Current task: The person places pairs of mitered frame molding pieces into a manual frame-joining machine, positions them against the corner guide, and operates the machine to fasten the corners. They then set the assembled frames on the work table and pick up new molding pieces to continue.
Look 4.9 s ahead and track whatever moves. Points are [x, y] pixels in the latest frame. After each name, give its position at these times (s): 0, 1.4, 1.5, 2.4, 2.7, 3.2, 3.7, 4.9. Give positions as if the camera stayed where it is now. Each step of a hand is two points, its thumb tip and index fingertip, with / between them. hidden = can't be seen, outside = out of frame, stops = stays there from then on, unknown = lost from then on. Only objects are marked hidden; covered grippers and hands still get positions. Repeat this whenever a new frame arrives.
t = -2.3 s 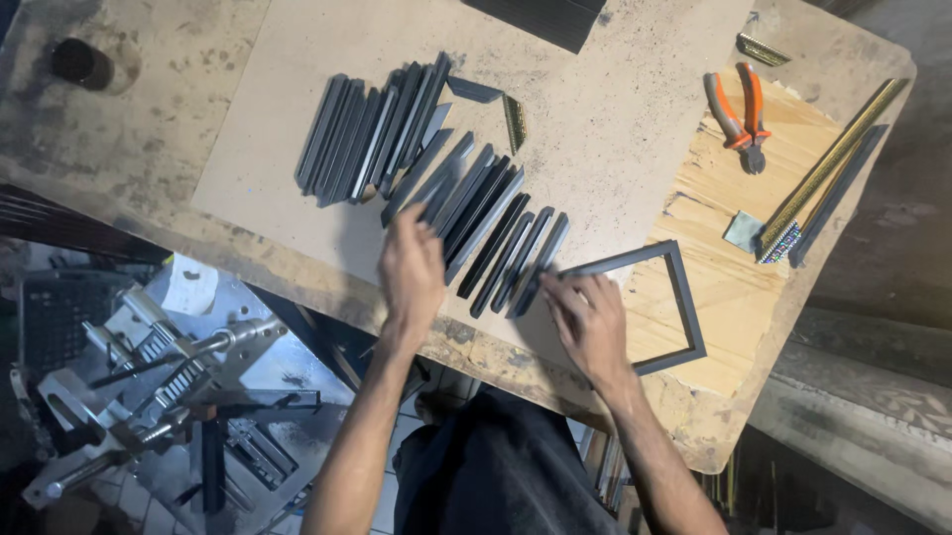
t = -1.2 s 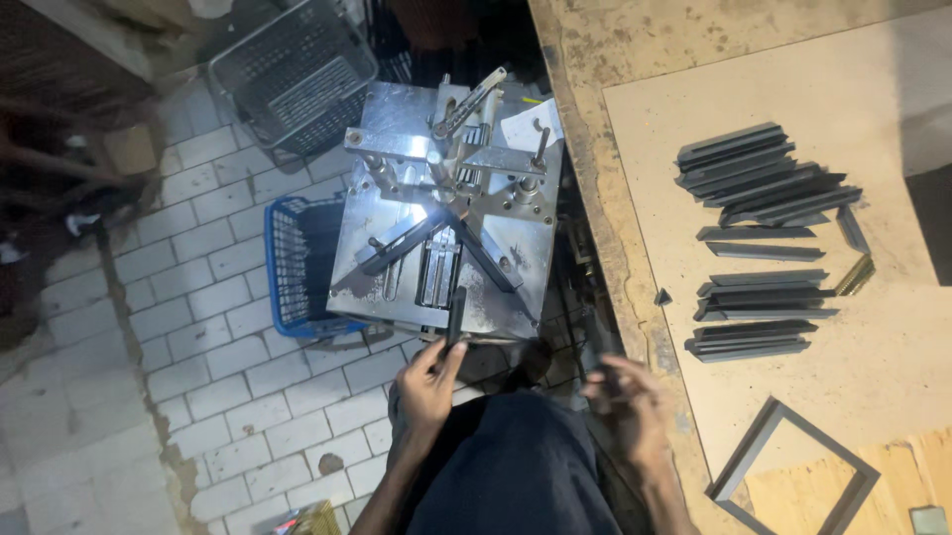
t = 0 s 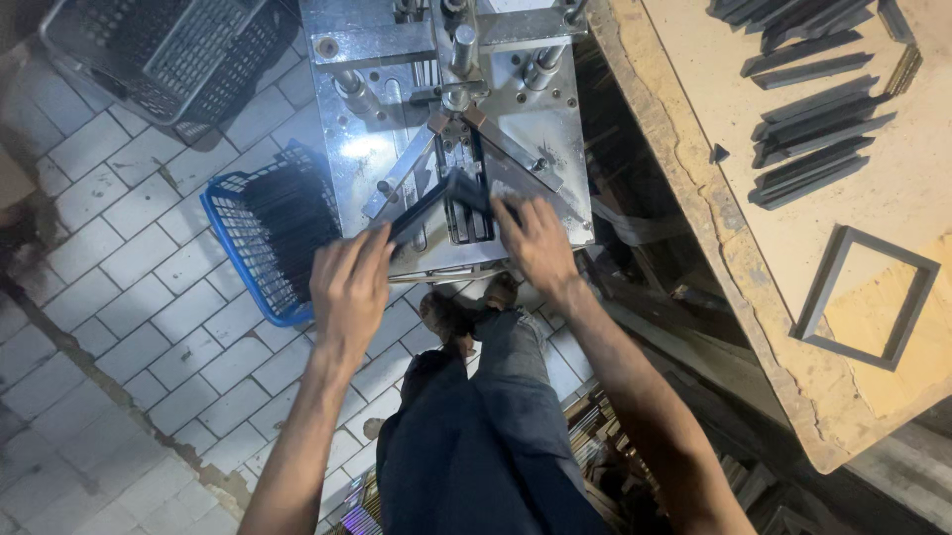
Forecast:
black rectangular frame: hidden hidden hidden hidden [476, 210] [478, 210] [478, 216] [483, 264]
black molding pieces: [416, 214] [422, 174] [425, 169] hidden hidden hidden hidden hidden
black molding pieces: [476, 199] [490, 156] [488, 155] hidden hidden hidden hidden hidden
left hand: [388, 250]/[384, 227] [424, 197]/[422, 178] [424, 193]/[422, 174] [459, 257]/[464, 243] [422, 204]/[414, 196] [435, 190]/[426, 172] [433, 199]/[426, 174] [405, 186]/[380, 156]
right hand: [507, 224]/[494, 191] [511, 180]/[502, 158] [510, 182]/[501, 156] [508, 208]/[479, 187] [554, 198]/[546, 179] [525, 188]/[518, 160] [526, 196]/[516, 164] [454, 217]/[436, 201]

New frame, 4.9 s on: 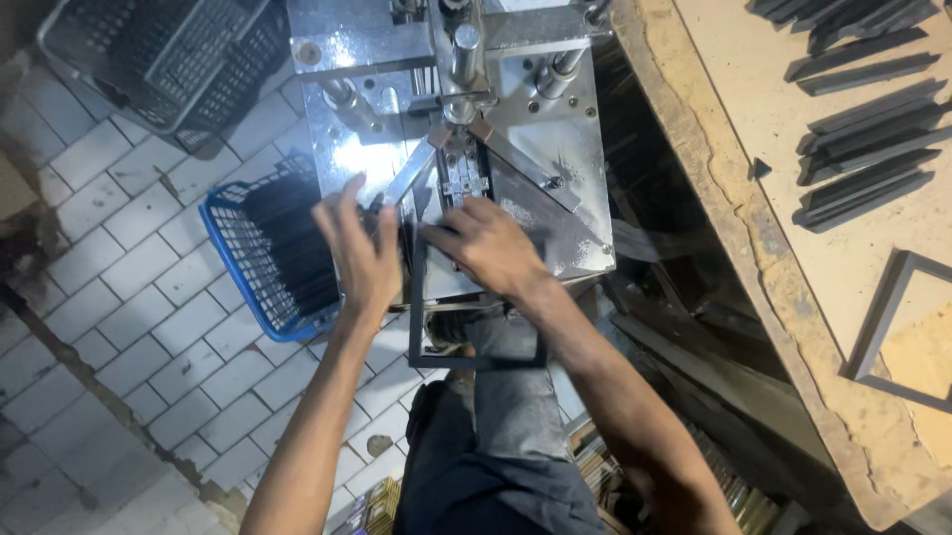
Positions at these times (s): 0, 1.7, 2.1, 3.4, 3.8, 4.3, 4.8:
black rectangular frame: [910, 330] [910, 330] [910, 330] [880, 314] outside outside outside
black rectangular frame: [479, 293] [461, 274] [550, 288] [837, 319] [951, 228] outside outside
left hand: [393, 210]/[365, 178] [402, 239]/[384, 214] [476, 298]/[442, 275] [779, 275]/[797, 248] [869, 212]/[869, 183] outside outside
right hand: [448, 242]/[427, 224] [520, 241]/[555, 185] [624, 343]/[639, 310] [874, 360]/[927, 341] outside outside outside

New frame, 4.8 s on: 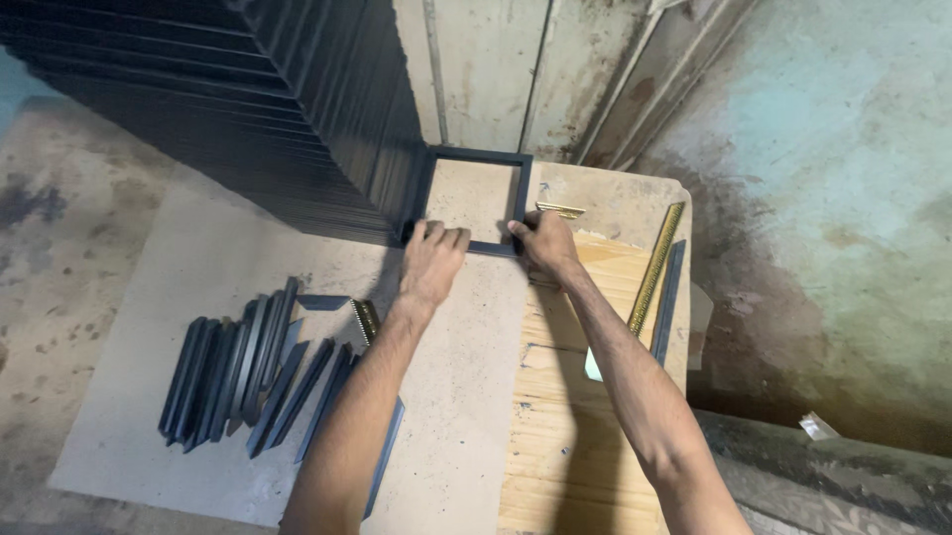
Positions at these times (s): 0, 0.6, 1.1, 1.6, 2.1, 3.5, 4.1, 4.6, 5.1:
orange-handled pliers: hidden [553, 245] [561, 251] [571, 272] stops
pile of black molding strips: [228, 369] [228, 369] [228, 369] [228, 369] [228, 369] [228, 369] [216, 371] [261, 381] [322, 390]
left hand: [446, 258]/[464, 226] [446, 253]/[454, 241] [435, 255]/[444, 244] [438, 254]/[445, 244] [436, 262]/[454, 225] outside/[357, 516] outside outside outside
right hand: [505, 218]/[515, 226] [543, 258]/[549, 247] [561, 263]/[565, 248] [516, 252]/[516, 237] [481, 269]/[475, 239] [470, 258]/[468, 230] [198, 399]/[165, 359] [232, 402]/[207, 373] [321, 377]/[292, 372]

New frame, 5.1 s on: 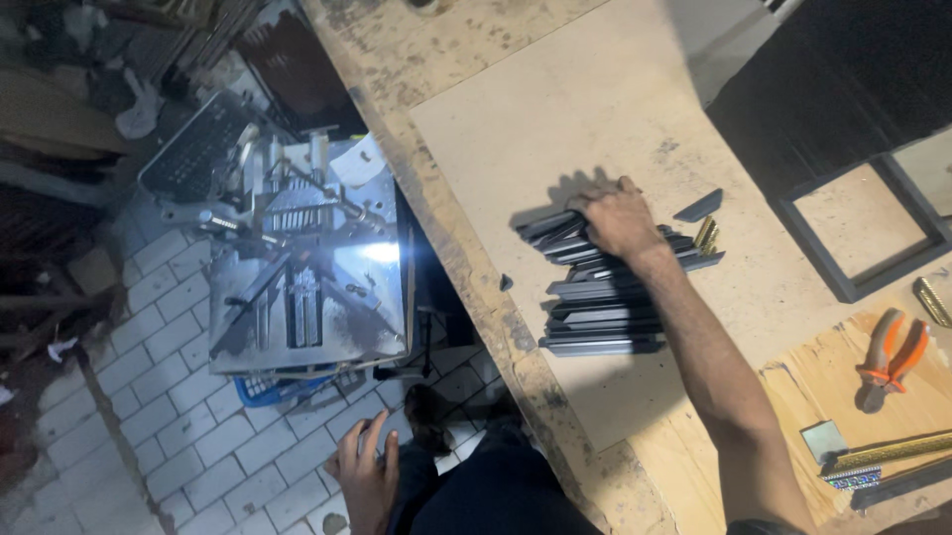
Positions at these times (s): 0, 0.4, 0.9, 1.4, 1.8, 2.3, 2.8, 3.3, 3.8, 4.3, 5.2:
black mitered molding strip: hidden [566, 173] [510, 228] [451, 285] [403, 333] [450, 352] [404, 414] [279, 402] [173, 342] [291, 303] [294, 297]
black mitered molding strip: hidden [566, 197] [508, 255] [451, 313] [405, 360] [403, 370] [401, 381] [329, 490] [353, 345] [349, 309] [336, 281]
left hand: [394, 436]/[382, 415] [397, 435]/[385, 414] [409, 414]/[400, 397] unknown
right hand: [587, 229]/[572, 205] [584, 204]/[595, 179] [602, 225]/[589, 192] [604, 220]/[593, 197] [458, 373]/[442, 346] [471, 405]/[467, 383] [421, 388]/[423, 370] [342, 500]/[345, 480] [383, 374]/[385, 354] [385, 339]/[370, 317] [371, 309]/[358, 294]

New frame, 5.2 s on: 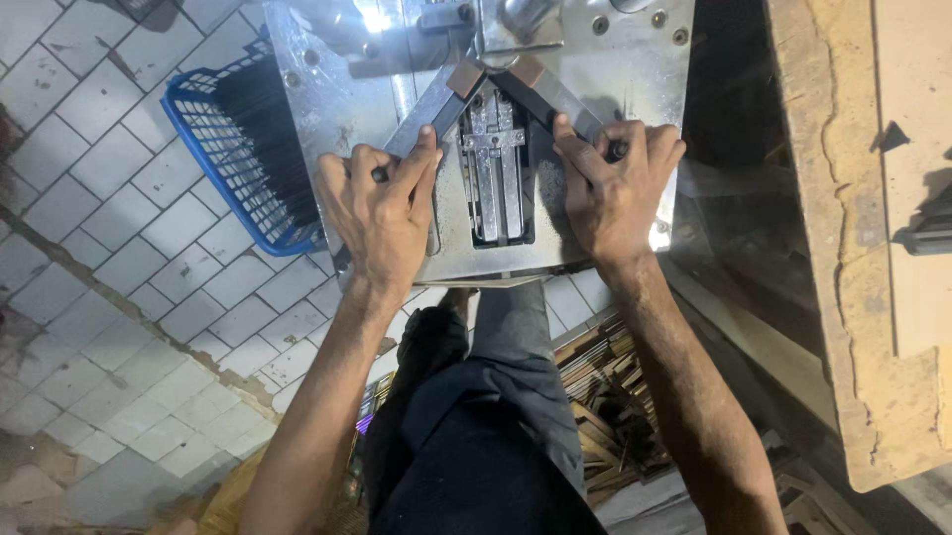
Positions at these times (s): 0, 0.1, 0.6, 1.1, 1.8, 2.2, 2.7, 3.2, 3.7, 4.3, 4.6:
black mitered molding strip: [431, 131] [440, 118] [444, 121] [446, 108] [444, 132] [437, 131] [432, 140] stops
black mitered molding strip: [533, 104] [534, 104] [539, 110] [554, 101] [564, 115] [564, 115] [564, 115] [564, 115] [564, 115] [535, 88] [540, 92]
left hand: [438, 162]/[433, 136] [439, 159]/[433, 133] [442, 160]/[439, 134] [450, 142]/[414, 93] [422, 150]/[373, 112] [398, 154]/[367, 134] [529, 285]/[532, 268] [521, 210]/[488, 138] [516, 210]/[486, 152] [502, 203]/[490, 177] [500, 196]/[494, 164]
right hand: [568, 152]/[557, 126] [566, 149]/[555, 122] [574, 159]/[556, 123] [586, 109]/[594, 74] outside [585, 30]/[574, 3] [547, 281]/[549, 261] [539, 159]/[539, 141] [515, 160]/[521, 143] [508, 166]/[505, 119] [550, 144]/[566, 97]

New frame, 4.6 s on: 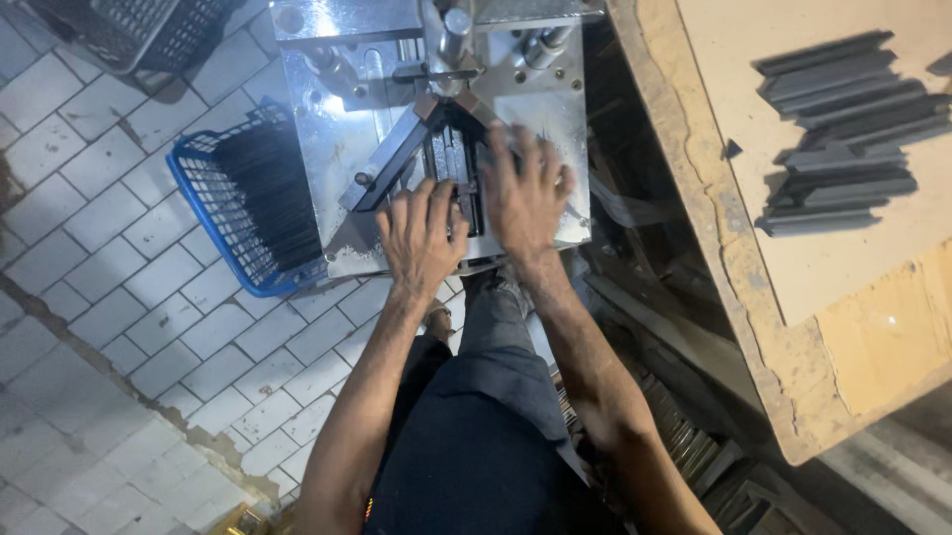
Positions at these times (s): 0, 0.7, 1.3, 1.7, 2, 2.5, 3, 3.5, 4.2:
black mitered molding strip: [399, 160] [623, 238] [849, 300] [820, 287] stops
black mitered molding strip: [473, 126] [635, 294] [876, 336] [845, 366] stops
black mitered molding strip: hidden hidden hidden hidden [805, 165] [572, 143] [504, 296] [465, 239] [406, 152]
black mitered molding strip: hidden hidden [824, 224] [807, 234] [787, 242] [869, 310] [583, 312] [552, 293] [478, 138]
left hand: [452, 209]/[446, 184] [458, 266]/[450, 242] [767, 235]/[801, 196] [756, 211]/[773, 189] [762, 199]/[774, 192] [577, 205]/[583, 190] [517, 305]/[499, 290] [401, 316]/[400, 305] [401, 188]/[400, 161]
right hand: [489, 170]/[497, 134] [630, 291]/[647, 271] [821, 325]/[859, 314] [799, 267]/[825, 233] [806, 254]/[815, 235] [882, 299]/[858, 290] [592, 329]/[573, 314] [571, 306]/[571, 283] [514, 181]/[496, 160]

